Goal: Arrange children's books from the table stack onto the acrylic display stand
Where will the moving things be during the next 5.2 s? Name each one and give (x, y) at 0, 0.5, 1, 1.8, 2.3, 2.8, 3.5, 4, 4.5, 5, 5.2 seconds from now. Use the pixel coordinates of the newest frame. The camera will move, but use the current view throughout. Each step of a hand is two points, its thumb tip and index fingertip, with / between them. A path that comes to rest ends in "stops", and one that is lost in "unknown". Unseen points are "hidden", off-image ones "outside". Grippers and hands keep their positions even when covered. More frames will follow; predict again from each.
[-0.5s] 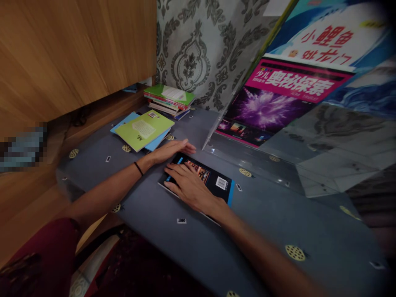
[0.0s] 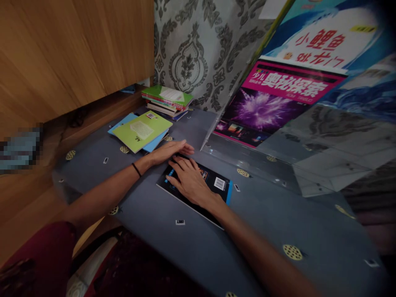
blue book with Earth cover and black back: (196, 188) (194, 190) (196, 187) (203, 191) (235, 191) (201, 198) (204, 200) stops
left hand: (187, 140)/(193, 151) (187, 142)/(191, 152) (192, 175)/(192, 165) (203, 178)/(191, 167) (206, 159)/(207, 160) (180, 169)/(188, 175) (184, 166)/(188, 161) (185, 166)/(188, 162) (212, 171)/(222, 177) (215, 172)/(226, 179) (216, 171)/(229, 178)
right hand: (167, 176)/(167, 162) (163, 179)/(167, 163) (180, 210)/(178, 190) (225, 207)/(237, 186) (279, 235)/(252, 209) (228, 240)/(206, 222) (187, 172)/(183, 168) (215, 178)/(209, 173) (241, 169)/(235, 165) stops

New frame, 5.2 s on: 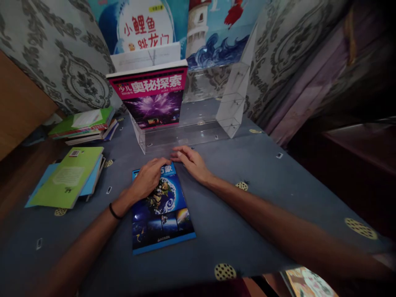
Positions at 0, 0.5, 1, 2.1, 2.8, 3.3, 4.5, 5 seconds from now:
blue book with Earth cover and black back: (161, 205) (161, 205) (161, 205) (161, 205) (161, 205) (161, 205) (160, 203) (154, 168)
left hand: (159, 168)/(172, 167) (162, 174)/(178, 169) (163, 180)/(183, 174) (164, 193)/(183, 191) (165, 222)/(194, 227) (151, 237)/(189, 243) (136, 191)/(136, 177) (130, 155)/(131, 148)
right hand: (175, 152)/(172, 151) (175, 151)/(171, 151) (177, 152)/(172, 152) (174, 152)/(170, 152) (173, 152)/(171, 154) (172, 152)/(170, 153) (166, 196)/(160, 178) (174, 154)/(184, 161)

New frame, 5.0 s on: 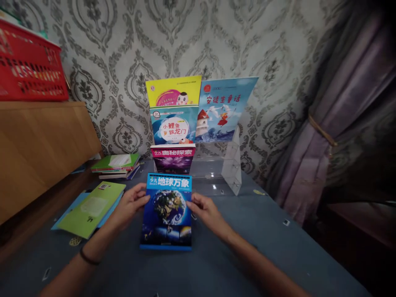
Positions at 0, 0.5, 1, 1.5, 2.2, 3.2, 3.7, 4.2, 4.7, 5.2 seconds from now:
blue book with Earth cover and black back: (168, 210) (176, 145) (175, 154) (174, 157) stops
left hand: (155, 196)/(153, 190) (161, 144)/(159, 137) (158, 151)/(159, 147) (157, 156)/(155, 151) (156, 156)/(157, 156) (155, 156)/(157, 155) stops
right hand: (185, 201)/(191, 209) (192, 145)/(194, 148) (190, 154)/(191, 157) (190, 160)/(190, 158) (191, 159)/(188, 162) (191, 161)/(188, 161) stops

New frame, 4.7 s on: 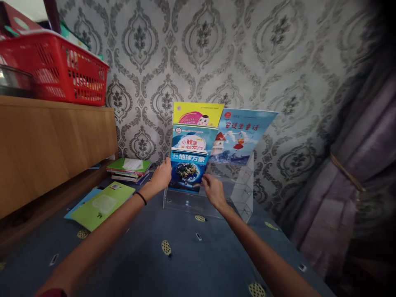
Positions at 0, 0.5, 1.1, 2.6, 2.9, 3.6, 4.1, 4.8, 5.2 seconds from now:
green book with girl illustration: (103, 205) (103, 205) (103, 205) (105, 201) (104, 202) (101, 205) (151, 268) (168, 283) (169, 264)
left hand: (168, 168)/(171, 166) (169, 170)/(170, 167) (170, 171)/(169, 168) (120, 204)/(115, 198) unknown
right hand: (203, 179)/(198, 178) (203, 180)/(200, 177) (203, 181)/(200, 178) (189, 230)/(183, 228) (189, 234)/(182, 233) (189, 235)/(182, 233) (195, 228)/(184, 221) (183, 250)/(178, 258) (180, 250)/(180, 247)

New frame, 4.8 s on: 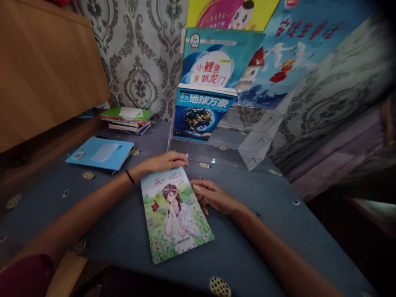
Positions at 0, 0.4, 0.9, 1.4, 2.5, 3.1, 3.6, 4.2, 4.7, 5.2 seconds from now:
green book with girl illustration: (175, 212) (176, 199) (175, 202) stops
left hand: (185, 164)/(186, 168) (166, 160)/(170, 162) (155, 165)/(162, 164) (153, 163)/(161, 161) (152, 167)/(163, 165) (152, 172)/(168, 167) (162, 171)/(176, 169) (177, 170)/(190, 170) (175, 171)/(191, 171) (180, 179)/(194, 182)
right hand: (191, 189)/(185, 195) (187, 189)/(187, 187) (164, 186)/(159, 182) (157, 188)/(158, 173) (192, 175)/(186, 168) (193, 174)/(186, 168) (195, 173)/(188, 168) (199, 172)/(191, 166) stops

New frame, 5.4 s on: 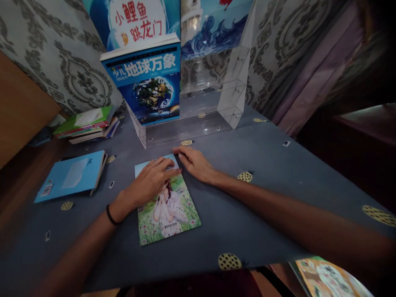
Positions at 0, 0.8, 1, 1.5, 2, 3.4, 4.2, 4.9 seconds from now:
left hand: (166, 175)/(180, 172) (170, 228)/(200, 226) (173, 234)/(196, 232) (137, 211)/(141, 196) (138, 211)/(141, 195) (138, 186)/(140, 175) (139, 183)/(139, 170) (145, 169)/(153, 163)
right hand: (179, 155)/(170, 152) (178, 157)/(169, 153) (177, 159)/(169, 157) (176, 171)/(169, 165) (177, 177)/(170, 171) (164, 181)/(156, 179) (174, 165)/(164, 160) (179, 159)/(168, 154)

